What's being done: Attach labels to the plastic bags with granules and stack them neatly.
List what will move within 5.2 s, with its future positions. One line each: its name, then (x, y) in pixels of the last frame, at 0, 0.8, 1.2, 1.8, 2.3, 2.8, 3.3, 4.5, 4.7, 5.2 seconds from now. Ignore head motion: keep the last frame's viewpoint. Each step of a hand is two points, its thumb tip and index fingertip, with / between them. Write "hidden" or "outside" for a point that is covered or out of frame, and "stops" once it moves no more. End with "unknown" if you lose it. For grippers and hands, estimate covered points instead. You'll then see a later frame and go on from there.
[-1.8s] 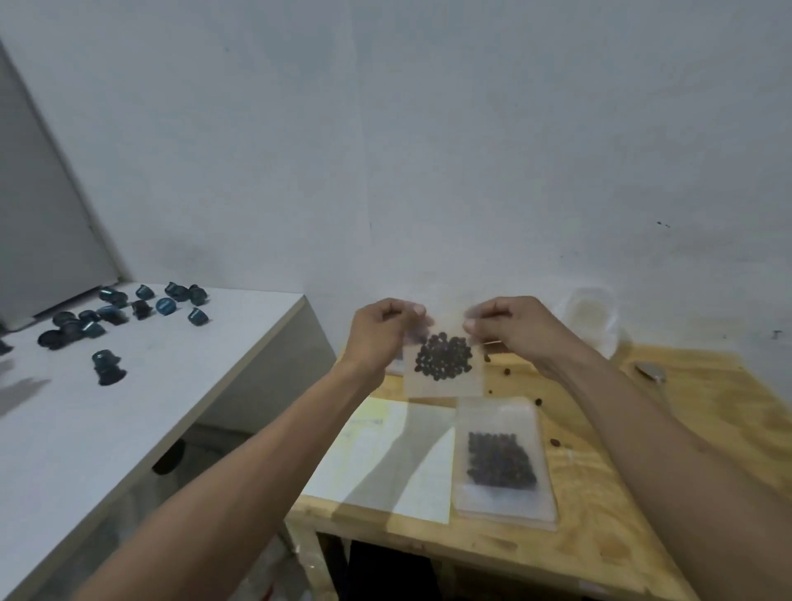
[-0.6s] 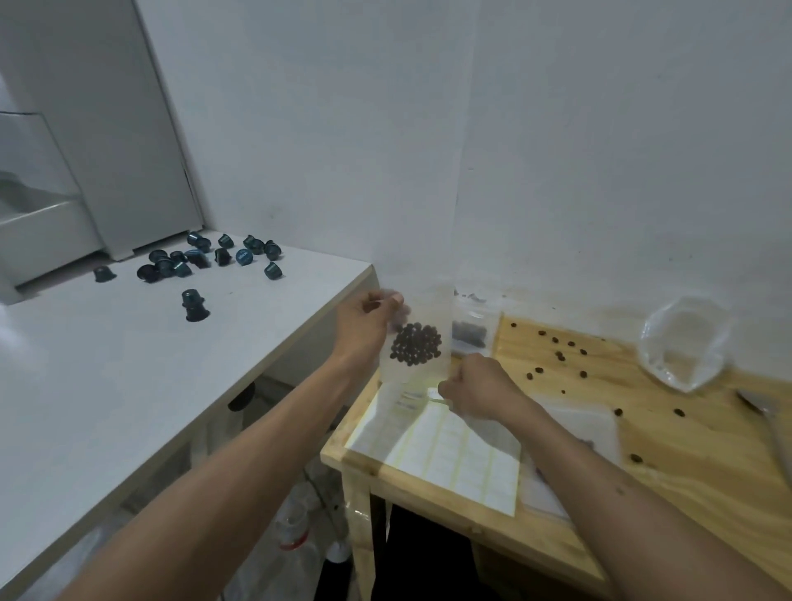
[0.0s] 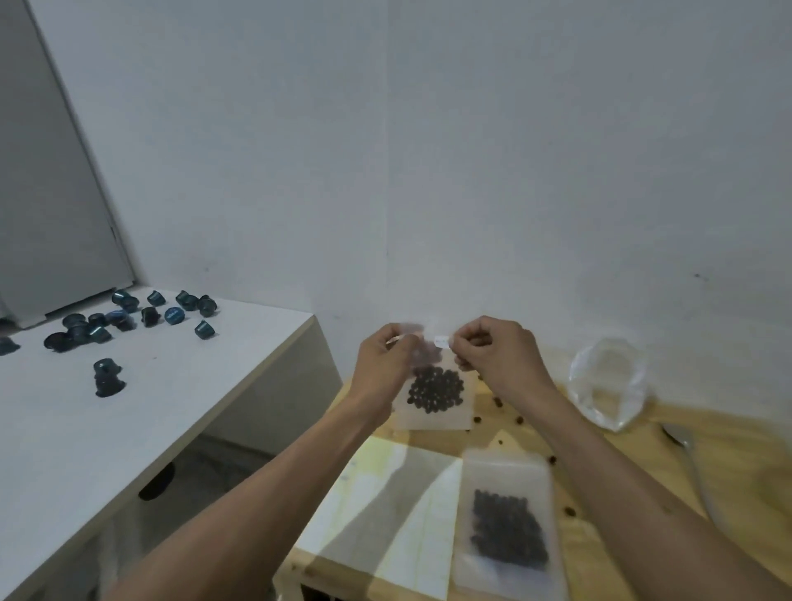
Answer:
clear zip bag of dark granules: (436, 383) (479, 365) (482, 367) (476, 360) (430, 337) (406, 377) stops
clear zip bag of dark granules: (507, 523) (507, 523) (507, 523) (507, 523) (507, 523) (507, 523) (507, 523) (501, 519) (499, 477) (409, 410)
small white sticker label: (442, 342) (478, 322) (481, 323) (483, 319) (427, 306) (410, 352) (410, 355) hidden hidden hidden
left hand: (418, 342)/(422, 336) (472, 325)/(472, 327) (472, 323)/(471, 341) (467, 316)/(466, 336) (409, 336)/(392, 320) (389, 374)/(383, 371) (388, 360)/(371, 352) (482, 469)/(471, 443) (477, 425)/(475, 414) (391, 370)/(389, 367)
right hand: (455, 340)/(455, 344) (487, 321)/(500, 310) (487, 317)/(516, 296) (502, 315)/(519, 285) (455, 353)/(459, 344) (430, 380)/(431, 374) (434, 375)/(442, 373) (545, 494)/(565, 476) (538, 454)/(547, 440) (443, 372)/(441, 370)

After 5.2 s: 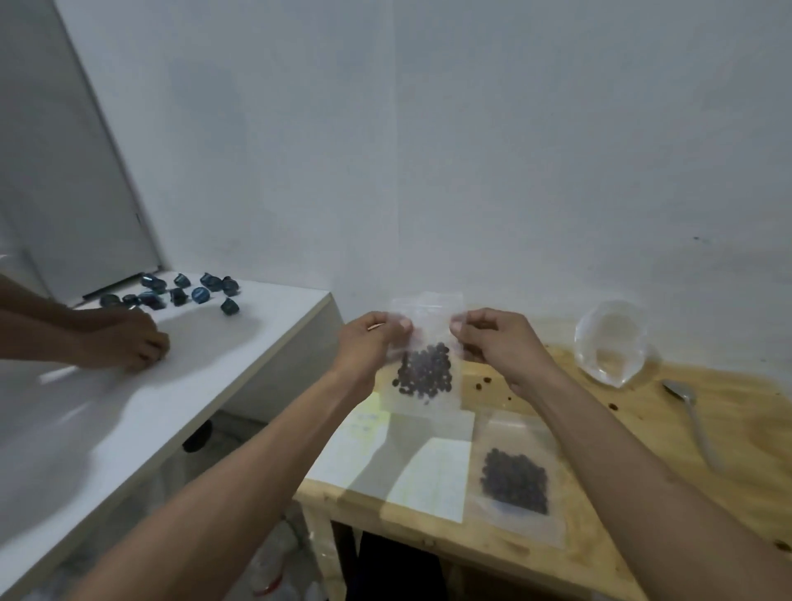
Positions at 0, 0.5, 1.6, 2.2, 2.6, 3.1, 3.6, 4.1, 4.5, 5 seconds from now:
clear zip bag of dark granules: (424, 361) (328, 369) (338, 355) (438, 348) (460, 348) (471, 352) (469, 356) (445, 336) (421, 330) (420, 339)
small white sticker label: hidden hidden (381, 390) (438, 310) (463, 310) (470, 312) (476, 313) (453, 309) (424, 306) (423, 320)
left hand: (407, 328)/(404, 326) (310, 341)/(306, 342) (320, 324)/(319, 327) (424, 302)/(424, 309) (455, 308)/(457, 313) (463, 311)/(465, 318) (464, 312)/(466, 323) (432, 326)/(418, 325) (408, 320)/(389, 319) (408, 329)/(388, 331)
right hand: (455, 327)/(453, 326) (389, 410)/(389, 406) (395, 389)/(402, 399) (450, 306)/(447, 306) (470, 307)/(467, 305) (475, 307)/(506, 287) (489, 311)/(516, 290) (471, 338)/(472, 335) (429, 330)/(448, 318) (430, 336)/(447, 339)

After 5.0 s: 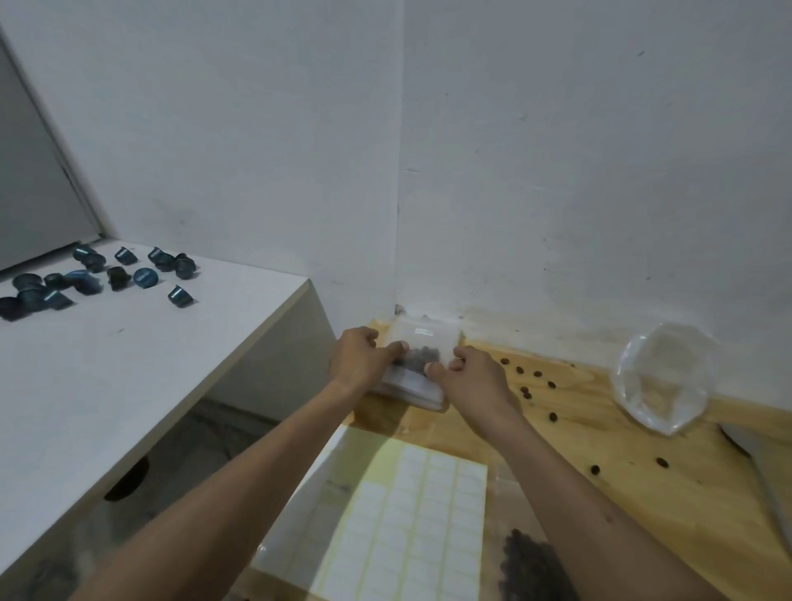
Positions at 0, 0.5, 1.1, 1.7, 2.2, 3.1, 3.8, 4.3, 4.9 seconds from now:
clear zip bag of dark granules: (530, 564) (530, 564) (536, 532) (406, 390) (302, 395) (317, 390) (503, 391) (531, 384) (521, 383)
small white sticker label: hidden hidden hidden hidden hidden (340, 447) (504, 330) (530, 326) (522, 332)
left hand: (404, 342)/(379, 339) (480, 411)/(455, 399) (549, 507)/(487, 423) (372, 335)/(373, 342) (256, 353)/(257, 352) (279, 345)/(283, 343) (490, 323)/(484, 320) (538, 326)/(523, 315) (523, 332)/(516, 315)
right hand: (433, 359)/(454, 359) (507, 395)/(522, 383) (592, 492)/(604, 503) (465, 387)/(462, 385) (350, 481)/(348, 469) (346, 446)/(359, 463) (525, 331)/(528, 329) (547, 325)/(548, 321) (537, 330)/(572, 290)

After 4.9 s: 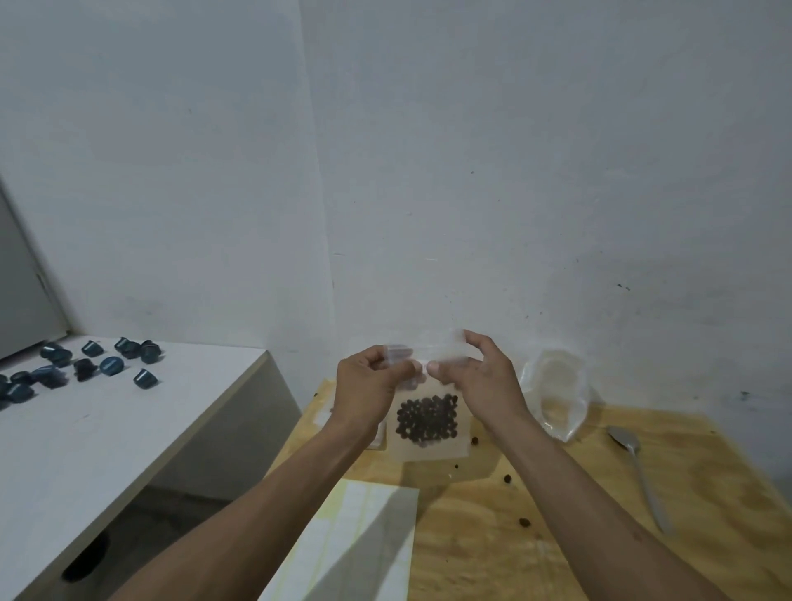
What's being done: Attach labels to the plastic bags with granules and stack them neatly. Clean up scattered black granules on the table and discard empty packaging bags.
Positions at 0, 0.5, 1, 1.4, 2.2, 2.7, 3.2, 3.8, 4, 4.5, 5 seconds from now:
clear zip bag of dark granules: (428, 409) (401, 398) (391, 380) (368, 386) (358, 399) (351, 402) stops
small white sticker label: (424, 368) (402, 361) (397, 347) (372, 357) (354, 380) (357, 383) hidden hidden hidden hidden hidden
loose dark granules: (505, 477) (505, 477) (505, 477) (505, 477) (505, 477) (505, 477) (505, 477) (473, 429) (466, 422) (483, 421) (475, 439)
left hand: (418, 366)/(413, 355) (388, 357)/(382, 350) (371, 384)/(359, 370) (355, 374)/(335, 365) (346, 395)/(335, 387) (425, 500)/(400, 459) (420, 497)/(400, 454) (419, 498)/(401, 455) (418, 498)/(399, 456) (420, 498)/(402, 458) (460, 483)/(426, 436)
right hand: (429, 364)/(455, 331) (412, 380)/(421, 377) (404, 378)/(419, 374) (374, 380)/(401, 359) (387, 392)/(404, 383) (412, 461)/(416, 449) (458, 426)/(451, 433) (479, 419)/(468, 416) (450, 418)/(457, 421) (492, 415)/(479, 413) (471, 438)/(476, 444)

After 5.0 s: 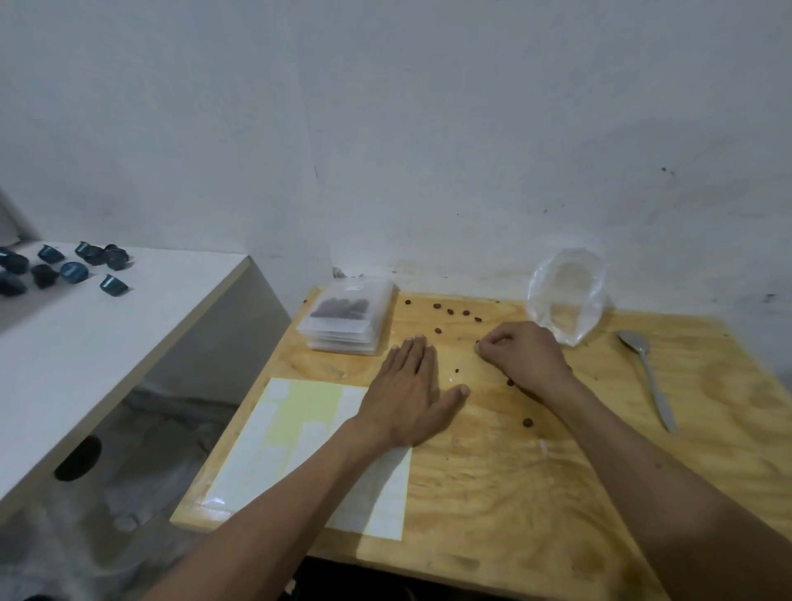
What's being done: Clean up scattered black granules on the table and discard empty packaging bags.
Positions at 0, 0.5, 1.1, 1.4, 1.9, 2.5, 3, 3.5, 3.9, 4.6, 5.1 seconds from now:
loose dark granules: (483, 342) (453, 314) (457, 300) (413, 291) (458, 278) (477, 288) (483, 291) (489, 294) (495, 296) (526, 325) hidden
right hand: (476, 342)/(480, 348) (447, 312)/(451, 322) (453, 285)/(440, 295) (403, 296)/(411, 297) (452, 267)/(446, 283) (473, 278)/(461, 286) (454, 292)/(461, 301) (460, 310)/(467, 317) (493, 286)/(478, 296) (517, 307)/(500, 317) (496, 383)/(505, 384)

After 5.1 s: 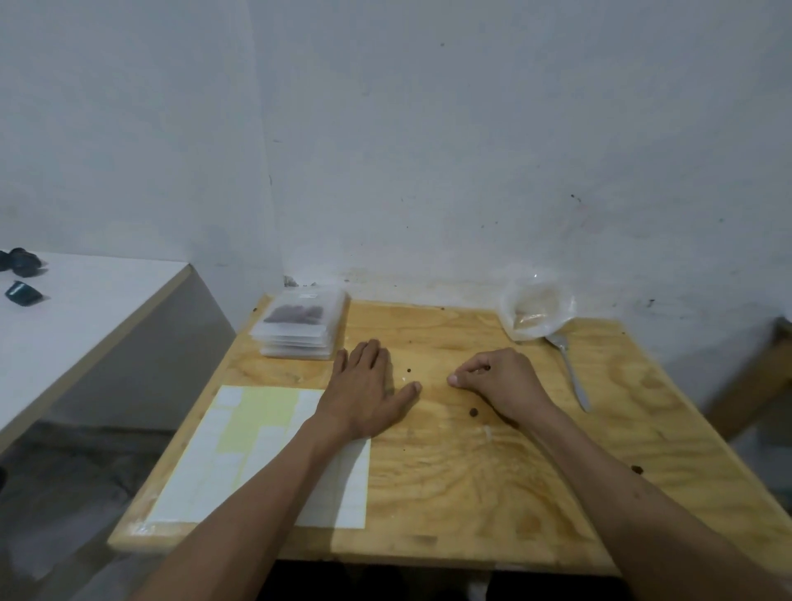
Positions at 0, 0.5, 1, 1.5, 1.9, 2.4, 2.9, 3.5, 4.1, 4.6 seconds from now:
loose dark granules: hidden hidden hidden hidden (502, 359) (501, 347) (501, 334) (574, 377) (667, 432) (642, 417)
empty crumpled clear plastic bag: (537, 305) (537, 305) (537, 305) (537, 305) (537, 305) (537, 305) (537, 305) (537, 305) (537, 305) (534, 267)
left hand: (416, 382)/(385, 348) (417, 384)/(385, 368) (418, 384)/(384, 363) (472, 374)/(439, 328) (487, 380)/(458, 341) (486, 380)/(458, 343) (487, 381)/(459, 342) (554, 393)/(516, 358) (547, 364)/(516, 304) (521, 289)/(484, 237)
right hand: (445, 377)/(453, 378) (469, 380)/(476, 396) (475, 395)/(487, 409) (539, 339)/(529, 364) (504, 360)/(503, 364) (492, 359)/(498, 364) (503, 336)/(506, 341) (627, 399)/(633, 440) (662, 417)/(655, 436) (619, 402)/(620, 407)

